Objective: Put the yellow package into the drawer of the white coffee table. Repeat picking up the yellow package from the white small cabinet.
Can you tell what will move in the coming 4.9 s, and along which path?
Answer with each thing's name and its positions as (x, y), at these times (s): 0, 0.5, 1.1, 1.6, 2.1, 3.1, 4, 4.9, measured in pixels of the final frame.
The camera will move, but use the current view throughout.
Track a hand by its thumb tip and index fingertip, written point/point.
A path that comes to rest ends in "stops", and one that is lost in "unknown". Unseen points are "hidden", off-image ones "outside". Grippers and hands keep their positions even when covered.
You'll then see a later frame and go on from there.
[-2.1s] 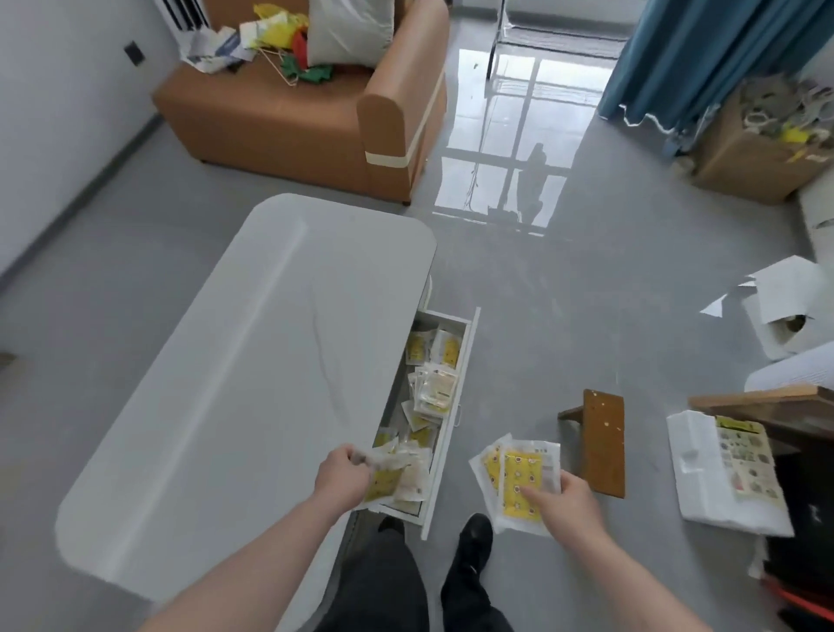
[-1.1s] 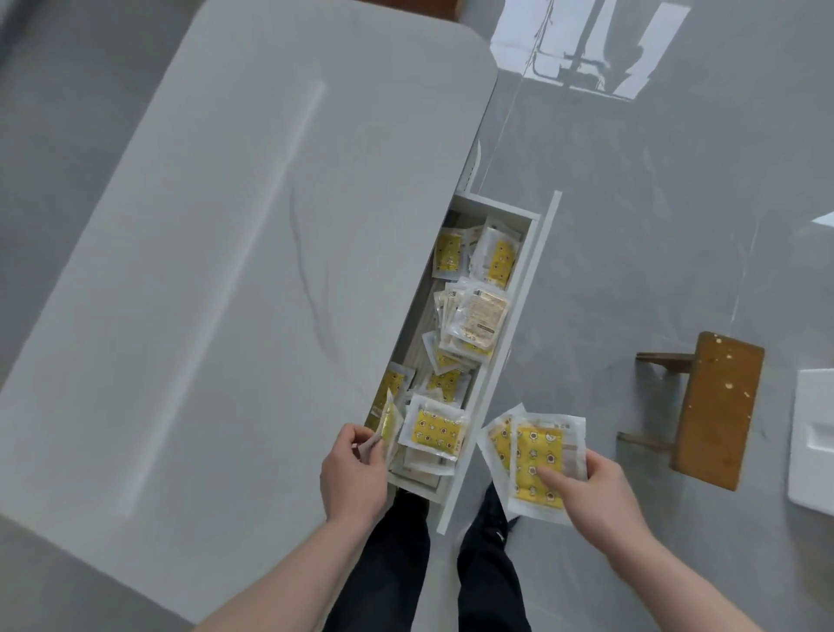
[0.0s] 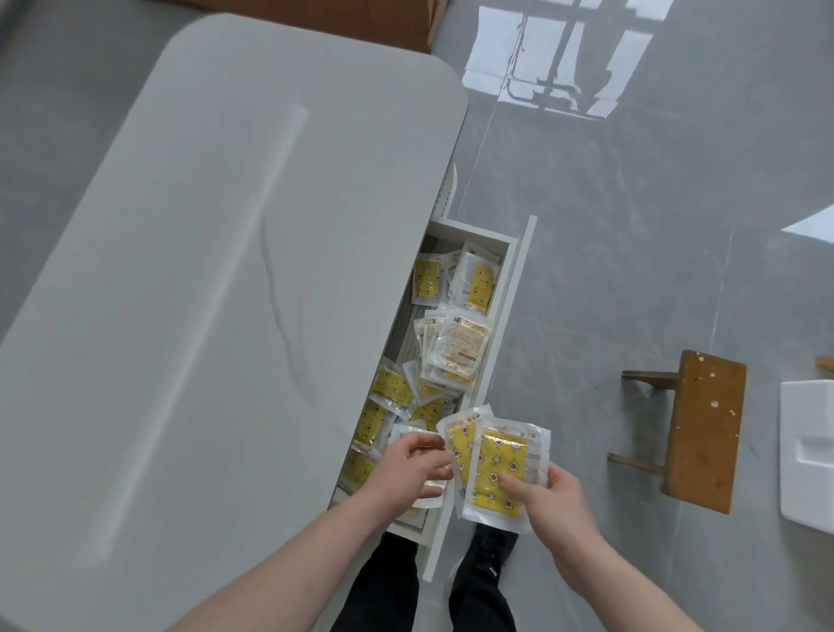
yellow packet in clear wrap: (463, 440) (445, 362) (452, 349) (452, 349) (452, 349) (452, 349) hidden hidden
yellow packet in clear wrap: (503, 472) (507, 437) (489, 333) (422, 260) (422, 260) hidden hidden hidden
left hand: (452, 453)/(447, 445) (437, 364)/(437, 357) (392, 334)/(405, 311) (340, 369)/(357, 314) (292, 465)/(304, 382) outside outside outside
right hand: (499, 477)/(498, 462) (508, 445)/(505, 431) (496, 352)/(499, 338) (473, 332)/(498, 305) (448, 486)/(467, 399) outside outside outside

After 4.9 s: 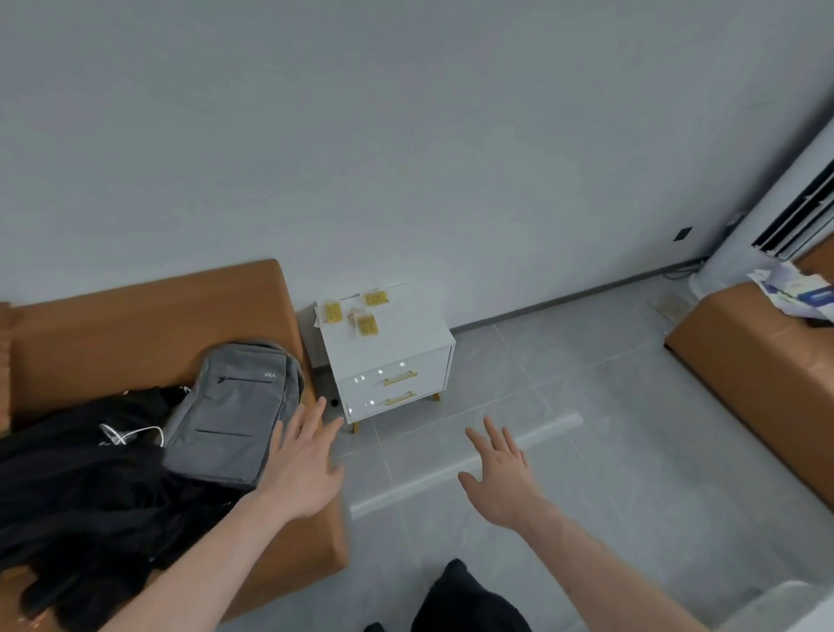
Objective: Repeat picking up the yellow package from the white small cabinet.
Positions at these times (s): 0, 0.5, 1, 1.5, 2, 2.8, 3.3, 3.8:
shiny yellow packets: (332, 311) (332, 311) (332, 311) (332, 311) (333, 311) (335, 312) (338, 290) (373, 275)
bunch of yellow packets: (366, 324) (366, 324) (366, 324) (366, 324) (363, 325) (375, 310) (387, 296) (422, 295)
beige-backed packet: hidden (355, 311) (355, 311) (355, 311) (355, 311) (360, 305) (375, 282) (413, 274)
left hand: (341, 459)/(338, 411) (352, 339)/(342, 313) (330, 303)/(321, 291) (331, 299)/(322, 300) (327, 320)/(321, 319) (327, 315)/(326, 314) (328, 293)/(330, 292) (362, 269)/(360, 270)
right hand: (463, 469)/(471, 424) (437, 335)/(440, 310) (399, 299)/(404, 285) (365, 303)/(375, 294) (360, 321)/(367, 320) (370, 307)/(382, 307) (384, 289)/(387, 293) (423, 287)/(422, 289)

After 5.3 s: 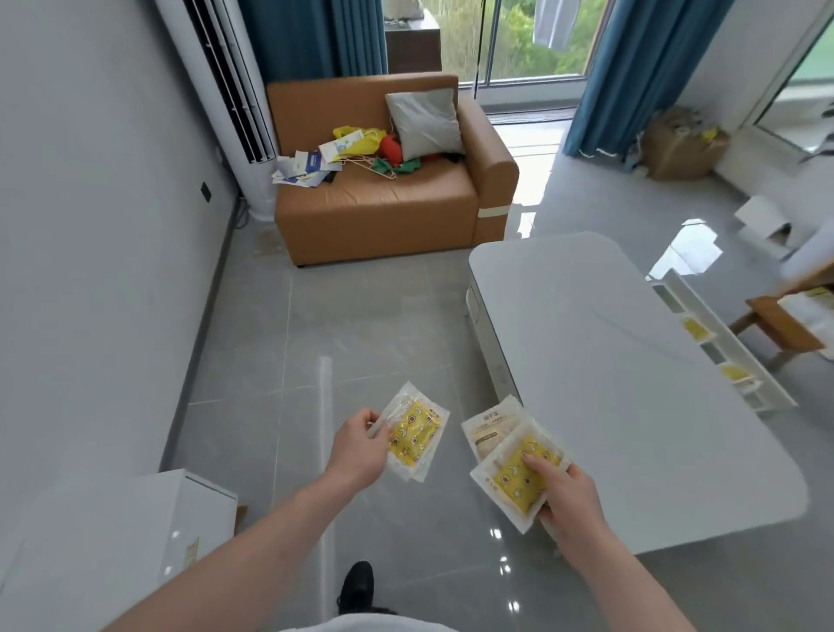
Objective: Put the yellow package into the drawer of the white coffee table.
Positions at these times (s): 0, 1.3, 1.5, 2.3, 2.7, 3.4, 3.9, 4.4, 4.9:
shiny yellow packets: (413, 431) outside outside outside outside (752, 299) (689, 298) (697, 315) (715, 313)
bunch of yellow packets: (521, 474) outside outside outside outside (811, 284) (767, 304) (759, 310) (763, 315)
beige-backed packet: (494, 429) outside outside outside outside (790, 274) (748, 294) (741, 298) (743, 302)
left hand: (391, 422)/(388, 431) outside outside outside outside (744, 297)/(747, 298) (685, 296)/(685, 296) (691, 316)/(691, 311) (725, 314)/(715, 317)
right hand: (521, 464)/(523, 456) outside outside outside outside (804, 280)/(802, 280) (761, 301)/(759, 301) (754, 305)/(751, 305) (758, 310)/(754, 310)

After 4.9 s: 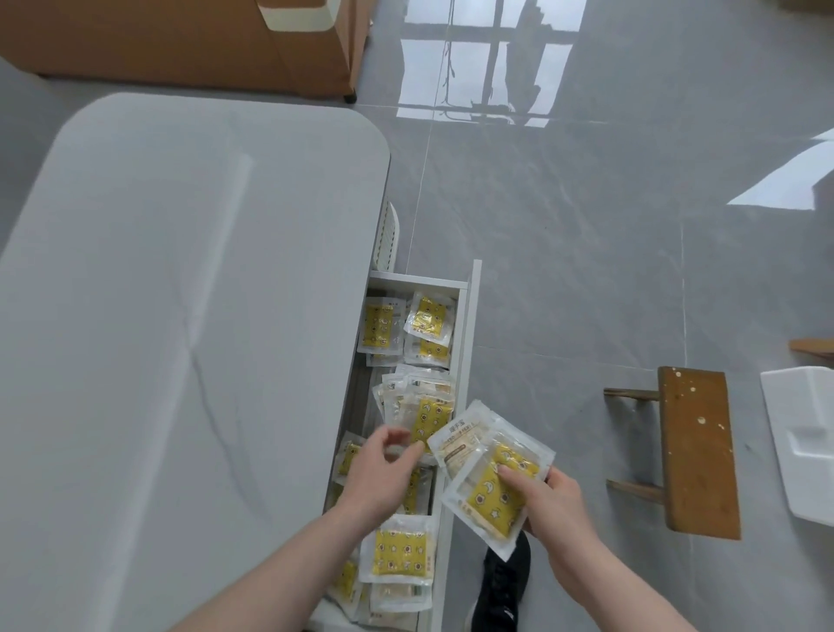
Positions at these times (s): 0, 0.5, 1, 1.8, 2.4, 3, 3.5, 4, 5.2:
bunch of yellow packets: (499, 489) (483, 462) (479, 435) (473, 437) (462, 464) (413, 433) (370, 470) (370, 470) hidden
beige-backed packet: (463, 442) (451, 405) (453, 378) (434, 312) hidden hidden hidden hidden hidden
yellow packet in clear wrap: hidden hidden hidden (454, 387) (436, 314) (428, 315) (428, 315) (428, 315) hidden
left hand: (423, 441)/(413, 431) (430, 419)/(427, 429) (447, 380)/(437, 375) (438, 373)/(434, 382) (423, 300)/(409, 296) (305, 442)/(293, 388) (308, 480)/(287, 391) (306, 477)/(284, 399) (251, 573)/(243, 502)
right hand: (500, 470)/(499, 462) (486, 446)/(484, 440) (484, 416)/(483, 411) (478, 419)/(474, 414) (463, 444)/(463, 437) (429, 433)/(439, 404) (445, 502)/(470, 457) (429, 524)/(454, 479) (315, 503)/(322, 484)

